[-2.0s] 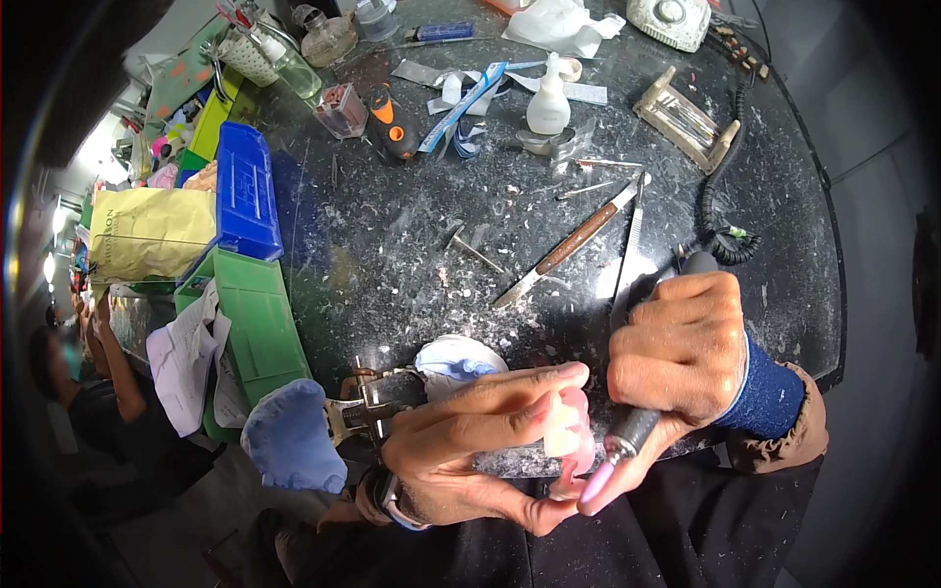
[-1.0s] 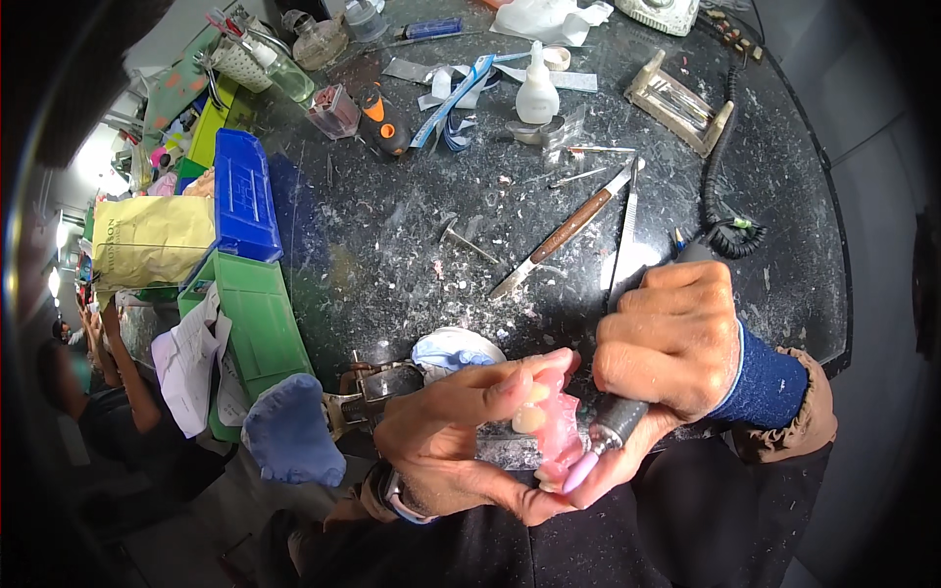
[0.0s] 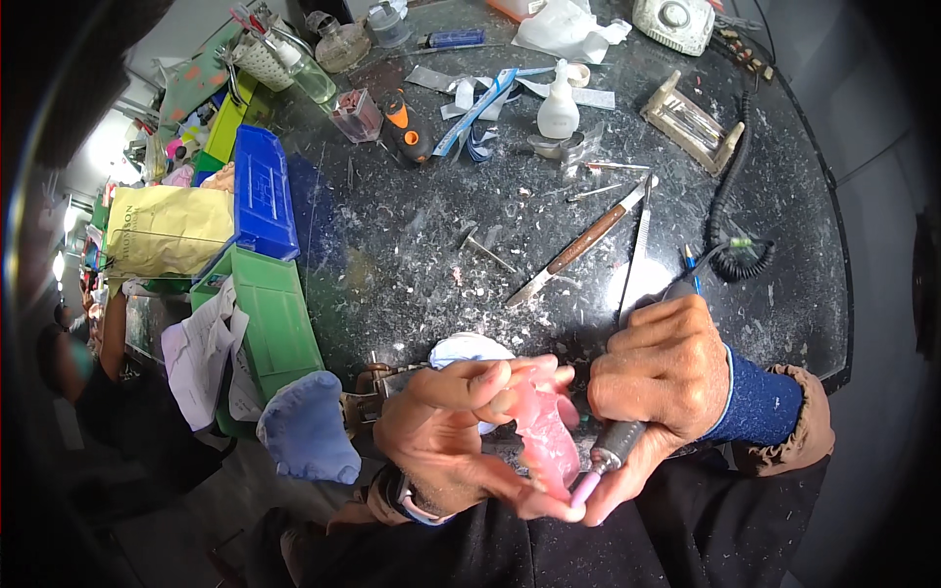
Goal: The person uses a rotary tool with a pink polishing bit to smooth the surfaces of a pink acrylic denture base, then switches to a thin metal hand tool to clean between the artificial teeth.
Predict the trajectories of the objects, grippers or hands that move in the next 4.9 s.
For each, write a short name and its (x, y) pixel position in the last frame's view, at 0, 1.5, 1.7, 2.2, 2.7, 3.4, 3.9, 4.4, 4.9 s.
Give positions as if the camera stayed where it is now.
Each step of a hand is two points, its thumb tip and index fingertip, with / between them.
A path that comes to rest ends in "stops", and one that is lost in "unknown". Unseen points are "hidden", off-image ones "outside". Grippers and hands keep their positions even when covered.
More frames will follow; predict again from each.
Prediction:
pink acrylic denture: (543, 431) (550, 403) (550, 400) (552, 403) (553, 413) (535, 396) (549, 401) (546, 383) (541, 411)
rotary handpiece with pink bit: (638, 400) (703, 350) (702, 351) (703, 351) (701, 356) (681, 392) (688, 361) (701, 368) (685, 355)
left hand: (562, 499)/(508, 358) (585, 484)/(501, 357) (578, 459)/(514, 353) (581, 482)/(506, 360) (577, 457)/(512, 360) (568, 436)/(483, 376) (525, 403)/(489, 376) (511, 395)/(474, 368) (536, 419)/(518, 376)
right hand: (586, 518)/(627, 414) (609, 411)/(690, 361) (602, 406)/(688, 366) (608, 397)/(692, 363) (598, 435)/(691, 377) (593, 471)/(577, 400) (633, 409)/(619, 395) (602, 419)/(588, 362) (575, 400)/(685, 358)

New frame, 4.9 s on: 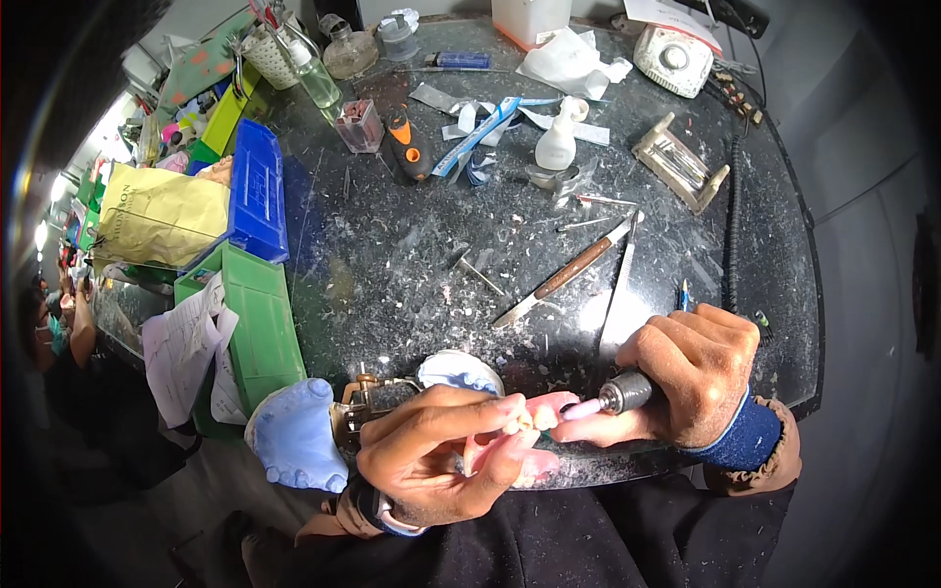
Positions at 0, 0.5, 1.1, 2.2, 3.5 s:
pink acrylic denture: (529, 426) (530, 428) (550, 416) (541, 410) (524, 418)
rotary handpiece with pink bit: (665, 379) (664, 377) (674, 399) (656, 391) (661, 398)
left hand: (523, 434)/(510, 393) (521, 437)/(511, 400) (543, 446)/(519, 410) (533, 439)/(529, 434) (535, 443)/(506, 473)
right hand: (559, 418)/(664, 382) (563, 428)/(658, 377) (580, 449)/(587, 373) (544, 437)/(638, 395) (587, 422)/(646, 399)

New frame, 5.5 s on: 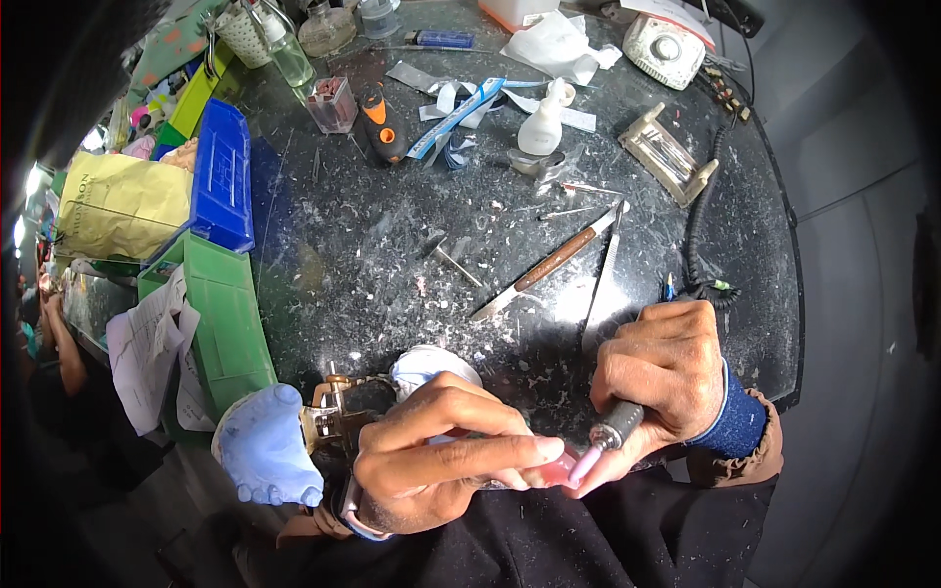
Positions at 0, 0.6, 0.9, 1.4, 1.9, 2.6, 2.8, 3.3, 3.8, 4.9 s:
pink acrylic denture: (551, 470) (559, 488) (564, 486) (562, 481) (562, 478) (557, 499) (564, 481) (523, 458) (500, 450) (505, 471)
rotary handpiece with pink bit: (641, 391) (655, 394) (669, 391) (654, 401) (631, 410) (648, 407) (658, 399) (668, 427) (643, 397) (642, 408)
left hand: (534, 469)/(553, 442) (524, 481)/(554, 467) (519, 476)/(553, 462) (530, 488)/(556, 479) (540, 488)/(534, 495) (540, 478)/(551, 484) (538, 477)/(542, 472) (558, 506)/(526, 429) (523, 496)/(521, 418) (522, 521)/(550, 430)
right hand: (563, 488)/(623, 407) (562, 485)/(643, 403) (570, 473)/(652, 404) (569, 485)/(644, 410) (567, 528)/(611, 432) (569, 509)/(625, 418) (571, 489)/(628, 413) (598, 461)/(584, 448) (573, 441)/(620, 402) (592, 445)/(616, 419)

